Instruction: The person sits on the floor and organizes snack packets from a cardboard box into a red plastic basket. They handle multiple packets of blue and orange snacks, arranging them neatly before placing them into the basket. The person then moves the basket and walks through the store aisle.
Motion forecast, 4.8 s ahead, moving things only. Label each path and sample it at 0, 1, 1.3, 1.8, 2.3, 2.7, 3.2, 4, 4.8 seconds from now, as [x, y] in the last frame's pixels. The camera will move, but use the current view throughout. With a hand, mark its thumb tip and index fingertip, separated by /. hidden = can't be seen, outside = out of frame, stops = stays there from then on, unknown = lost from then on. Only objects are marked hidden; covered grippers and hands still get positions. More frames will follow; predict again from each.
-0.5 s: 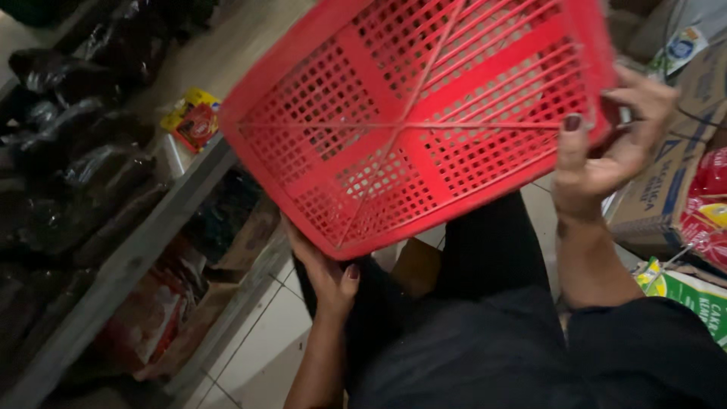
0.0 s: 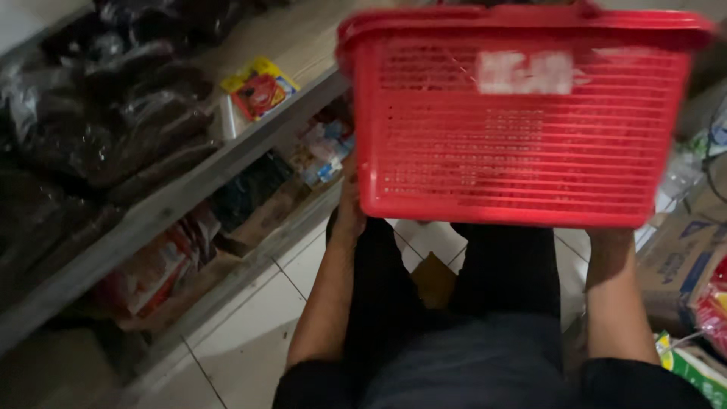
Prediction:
red plastic shopping basket: [517, 119] [471, 157] [477, 167] [551, 100] outside outside outside outside outside
left hand: [363, 183]/[362, 148] [392, 188]/[386, 181] [397, 215]/[387, 210] [457, 112]/[454, 115] outside outside outside outside outside
right hand: [655, 185]/[689, 158] [562, 148]/[570, 136] [560, 149]/[565, 144] [628, 107]/[667, 89] outside outside outside outside outside

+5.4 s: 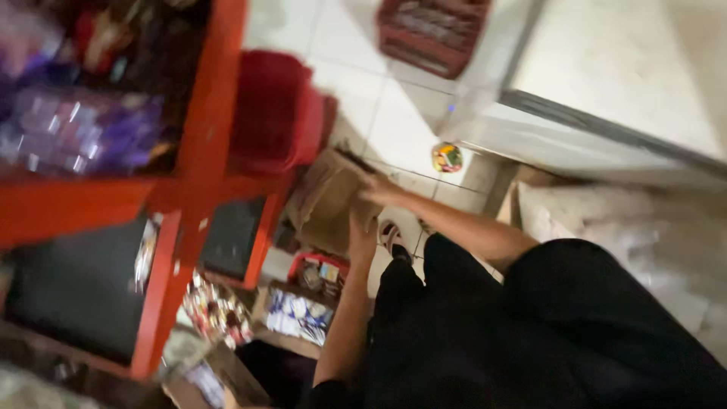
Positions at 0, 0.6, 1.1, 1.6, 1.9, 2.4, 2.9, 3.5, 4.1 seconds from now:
left hand: [378, 219]/[361, 205] [475, 299]/[506, 267] [582, 392]/[620, 377] outside [725, 396]/[726, 379] outside outside outside outside
right hand: [358, 196]/[355, 171] [476, 297]/[503, 273] outside/[625, 402] outside outside outside outside outside outside

